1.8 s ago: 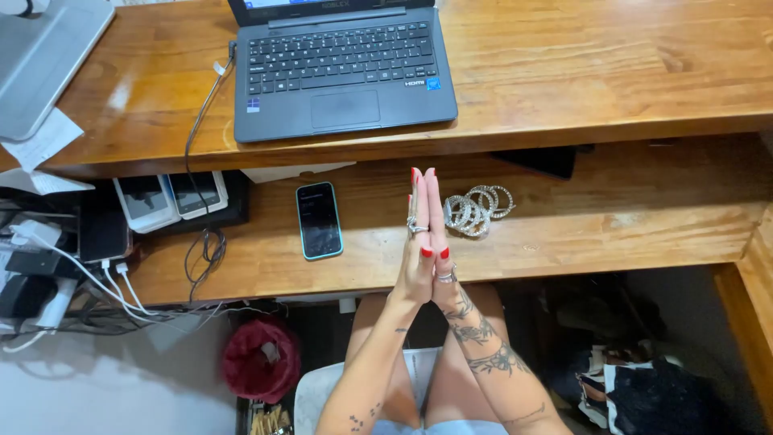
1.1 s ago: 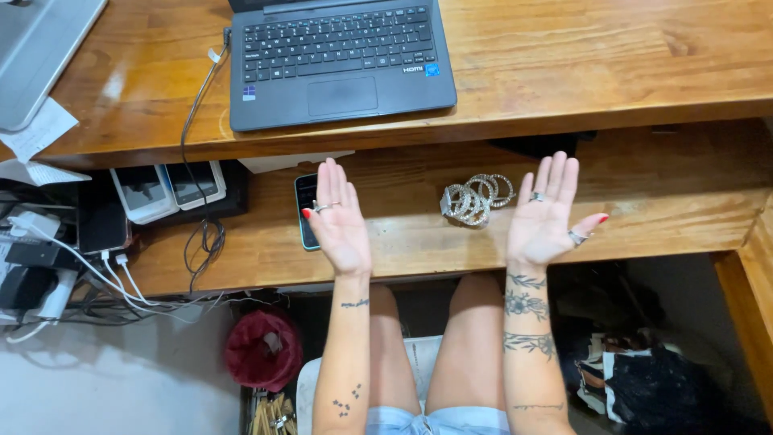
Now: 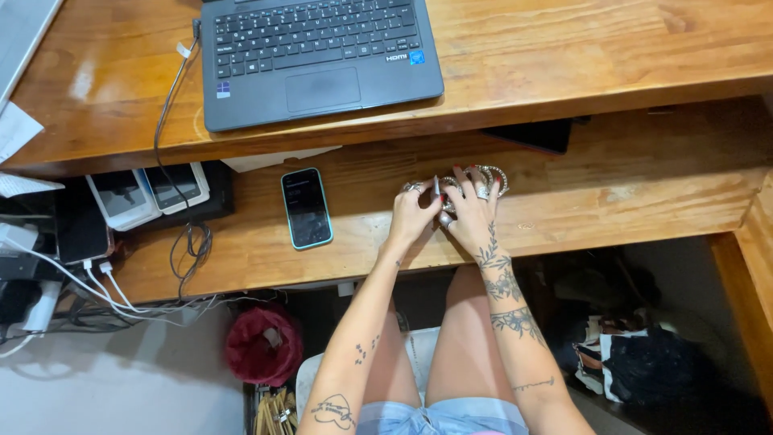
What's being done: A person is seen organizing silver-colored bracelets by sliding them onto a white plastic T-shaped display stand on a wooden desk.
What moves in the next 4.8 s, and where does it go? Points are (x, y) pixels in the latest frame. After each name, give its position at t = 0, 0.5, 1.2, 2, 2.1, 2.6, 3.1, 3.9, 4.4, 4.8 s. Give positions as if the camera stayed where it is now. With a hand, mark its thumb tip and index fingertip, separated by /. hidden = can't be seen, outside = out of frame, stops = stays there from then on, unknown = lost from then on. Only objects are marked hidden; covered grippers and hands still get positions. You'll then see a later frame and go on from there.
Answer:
white display hook: (440, 191) (436, 194) (405, 203) (403, 199) (402, 199) (401, 199) (399, 198) (417, 176) (435, 169) (426, 149)
silver rhinestone bracelet: hidden hidden hidden hidden hidden hidden hidden (498, 161) (430, 174) (397, 178)
left hand: (443, 198)/(439, 181) (415, 201)/(408, 181) (378, 213)/(370, 199) (376, 211)/(367, 196) (376, 212)/(367, 197) (377, 213)/(366, 197) (379, 214)/(365, 198) (391, 195)/(377, 174) (402, 189)/(389, 167) (390, 177)/(378, 158)
right hand: (442, 216)/(442, 187) (452, 209)/(452, 184) (462, 198)/(473, 173) (449, 200)/(459, 175) (450, 202)/(461, 175) (461, 203)/(464, 183) (467, 194)/(480, 171) (522, 163)/(511, 143) (426, 181)/(487, 139) (445, 188)/(444, 145)

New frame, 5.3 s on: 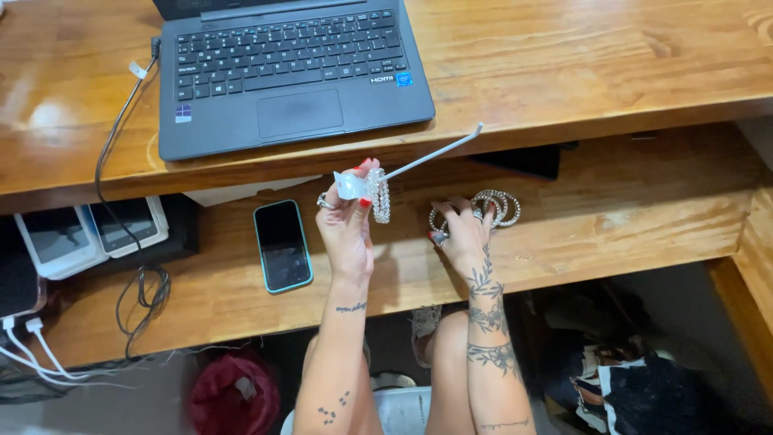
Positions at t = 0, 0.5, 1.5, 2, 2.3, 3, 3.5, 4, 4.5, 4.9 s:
white display hook: (414, 162) (413, 149) (462, 162) (424, 153) (424, 158) (419, 158) (436, 173) (449, 174) (418, 165) (415, 164)
silver rhinestone bracelet: (379, 195) (369, 178) (403, 189) (370, 187) (370, 191) (366, 191) (382, 198) (392, 202) (364, 199) (362, 200)
silver rhinestone bracelet: hidden (492, 156) (440, 171) (385, 184) (386, 188) (381, 187) (394, 194) (403, 197) (378, 195) (376, 195)
silver rhinestone bracelet: hidden (451, 227) (451, 227) (451, 227) (453, 230) (464, 195) (511, 140) (412, 186) (390, 188) (389, 186)
left hand: (370, 198)/(358, 174) (360, 178)/(347, 146) (403, 198)/(385, 160) (368, 193)/(348, 161) (367, 198)/(345, 163) (363, 198)/(342, 164) (381, 208)/(364, 177) (388, 212)/(375, 181) (362, 208)/(340, 176) (364, 204)/(338, 172)
right hand: (430, 234)/(433, 203) (485, 156)/(515, 133) (448, 192)/(492, 103) (487, 198)/(495, 173) (452, 242)/(446, 215) (455, 212)/(472, 173) (525, 168)/(573, 100) (425, 212)/(466, 125) (501, 189)/(511, 176) (468, 230)/(462, 196)

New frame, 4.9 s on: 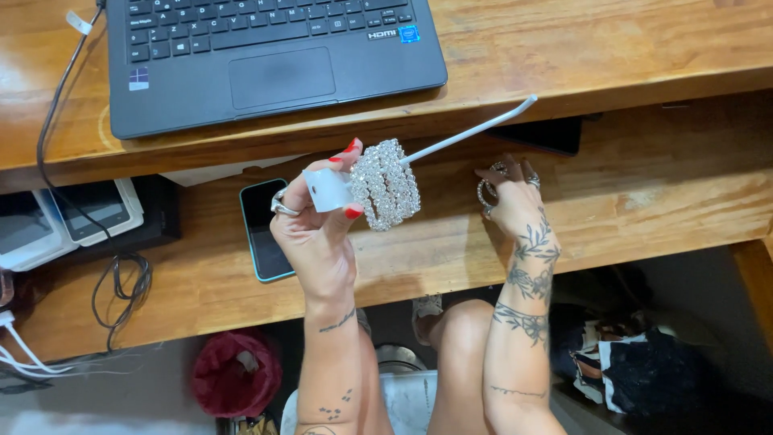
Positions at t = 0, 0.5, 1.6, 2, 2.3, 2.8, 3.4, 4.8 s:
white display hook: (435, 147) (437, 149) (460, 168) (450, 160) (454, 162) (456, 160) (465, 167) (458, 166)
silver rhinestone bracelet: (367, 192) (369, 191) (386, 203) (381, 200) (383, 200) (389, 196) (401, 199) (394, 199)
silver rhinestone bracelet: (385, 186) (388, 187) (403, 198) (398, 195) (400, 193) (404, 190) stops
silver rhinestone bracelet: (403, 179) (406, 179) (421, 192) (417, 187) (419, 187) stops
silver rhinestone bracelet: hidden (504, 181) (437, 184) (430, 179) (433, 178) (437, 176) (446, 181) (439, 180)
silver rhinestone bracelet: hidden hidden (504, 185) (504, 185) (500, 179) (497, 177) (532, 149) (456, 172)
silver rhinestone bracelet: hidden hidden (519, 186) (519, 186) (519, 186) (519, 186) (519, 186) (572, 172)
left hand: (371, 199)/(337, 156) (377, 199)/(339, 155) (381, 209)/(365, 174) (377, 212)/(352, 170) (384, 210)/(357, 169) (389, 201)/(364, 161) (398, 203)/(381, 165) (388, 201)/(371, 163)
right hand: (483, 215)/(477, 176) (487, 194)/(509, 171) (541, 172)/(553, 129) (486, 208)/(495, 172) (478, 197)/(499, 185) (506, 138)/(525, 134) (559, 167)/(573, 188) (561, 200)/(604, 147)

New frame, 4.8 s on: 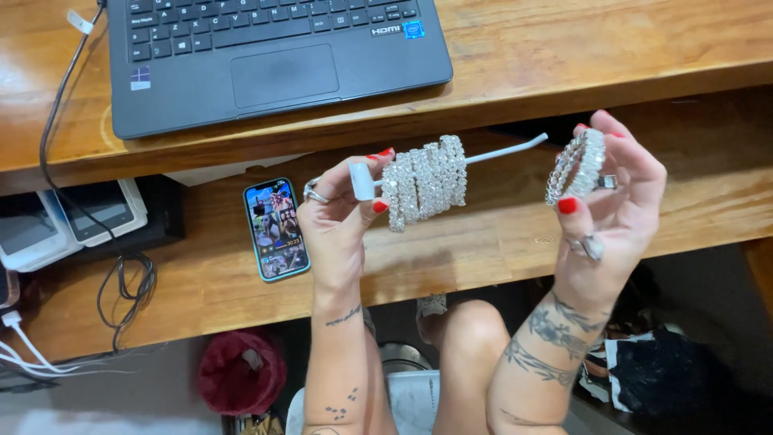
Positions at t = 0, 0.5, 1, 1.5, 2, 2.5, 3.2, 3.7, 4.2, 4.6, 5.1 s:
white display hook: (459, 163) (473, 160) (482, 169) (462, 166) (461, 167) (456, 158) (468, 170) (458, 171) (458, 169) (472, 172) (477, 177)
silver rhinestone bracelet: (394, 197) (410, 194) (416, 200) (399, 201) (399, 203) (396, 197) (404, 203) (397, 203) (400, 201) (411, 203) (414, 205)
silver rhinestone bracelet: (408, 188) (423, 185) (429, 192) (412, 191) (414, 194) (412, 188) (418, 194) (411, 194) (413, 193) (425, 195) (429, 197)
silver rhinestone bracelet: (424, 182) (439, 179) (446, 186) (429, 186) (429, 188) (427, 179) (434, 189) (427, 187) (428, 186) (441, 188) (445, 192)
silver rhinestone bracelet: (440, 178) (455, 172) (463, 180) (444, 179) (445, 182) (441, 173) (450, 183) (442, 182) (443, 180) (457, 182) (461, 187)
silver rhinestone bracelet: (455, 170) (465, 170) (466, 183) (453, 179) (459, 179) (456, 168) (465, 179) (557, 145) (550, 188) (553, 197) (547, 196)
silver rhinestone bracelet: (576, 168) (486, 161) (496, 169) (514, 155) (598, 152) (513, 180) stops
left hand: (387, 199)/(370, 161) (406, 194)/(388, 157) (414, 203)/(397, 164) (394, 202)/(376, 161) (393, 205)/(378, 167) (394, 194)/(371, 157) (405, 201)/(384, 160) (397, 200)/(379, 160) (395, 198)/(377, 159) (410, 199)/(392, 159) (413, 204)/(395, 165)
right hand: (564, 198)/(609, 142) (479, 200)/(573, 100) (544, 190)/(540, 110) (500, 184)/(548, 112) (587, 148)/(650, 131) (498, 191)/(512, 162) (458, 222)/(472, 137) (543, 180)/(567, 119) (538, 196)/(566, 173) (554, 211)/(570, 183) (438, 233)/(455, 145)

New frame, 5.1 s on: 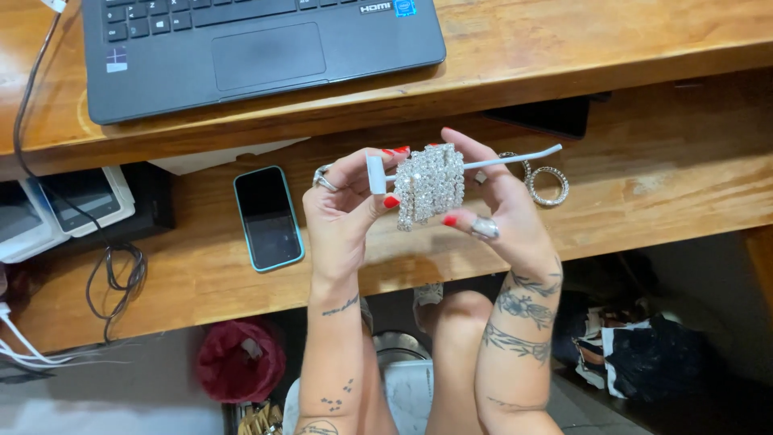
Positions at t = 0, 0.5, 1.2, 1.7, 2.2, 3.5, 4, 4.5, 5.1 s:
white display hook: (470, 166) (450, 156) (449, 155) (462, 167) (448, 169) (437, 160) (434, 159) (433, 161) (440, 160)
silver rhinestone bracelet: (405, 196) (386, 188) (384, 190) (395, 196) (384, 197) (374, 192) (373, 193) (372, 194) (384, 193)
silver rhinestone bracelet: (420, 187) (404, 182) (403, 182) (412, 189) (405, 189) (395, 183) (465, 170) (576, 137) (456, 209)
silver rhinestone bracelet: (437, 181) (419, 173) (416, 173) (429, 181) (590, 145) (422, 171) stops
silver rhinestone bracelet: (454, 176) (641, 141) (464, 163) stops
left hand: (404, 194)/(385, 153) (381, 188)/(368, 152) (383, 189)/(364, 149) (396, 197)/(378, 156) (373, 201)/(364, 160) (375, 192)/(355, 150) (370, 194)/(350, 154) (359, 197)/(345, 157) (378, 194)/(357, 154)
right hand: (430, 224)/(448, 133) (643, 160)/(653, 107) (448, 181)/(472, 127) (409, 231)/(426, 134) (596, 183)/(638, 116) (396, 271)/(406, 134) (442, 218)/(471, 127) (547, 133)/(617, 94) (451, 227)/(452, 186)

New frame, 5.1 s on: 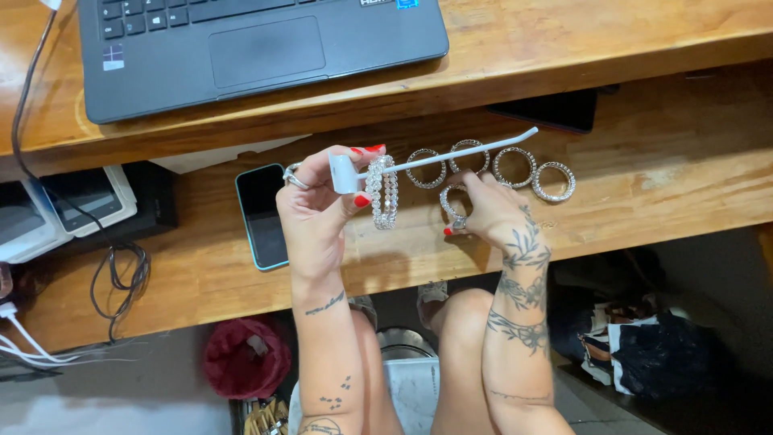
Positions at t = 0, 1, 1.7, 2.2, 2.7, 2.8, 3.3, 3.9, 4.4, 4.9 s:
white display hook: (441, 157) (462, 166) (440, 156) (439, 154) (433, 150) (434, 150) (418, 147) (416, 146) (429, 152) (436, 155)
silver rhinestone bracelet: (383, 192) (404, 183) (550, 140) (503, 203) (499, 192) (499, 192) (499, 192) (499, 192) (499, 192) hidden
silver rhinestone bracelet: (425, 168) (425, 168) (425, 168) (425, 168) (425, 168) (425, 168) (422, 167) (453, 130) (525, 118) (388, 180)
left hand: (377, 192)/(356, 151) (402, 201)/(381, 157) (391, 192)/(367, 153) (388, 188)/(364, 150) (381, 186)/(357, 148) (382, 186)/(358, 148) (368, 185)/(342, 148) (366, 184)/(337, 146) (378, 189)/(354, 151) (374, 191)/(351, 152)
right hand: (454, 224)/(455, 183) (392, 226)/(404, 137) (536, 159)/(584, 106) (492, 217)/(508, 181) (470, 194)/(488, 147) (440, 195)/(454, 162) (420, 196)/(421, 198) (473, 138)/(470, 132) (528, 140)/(536, 143) (420, 188)/(422, 178)

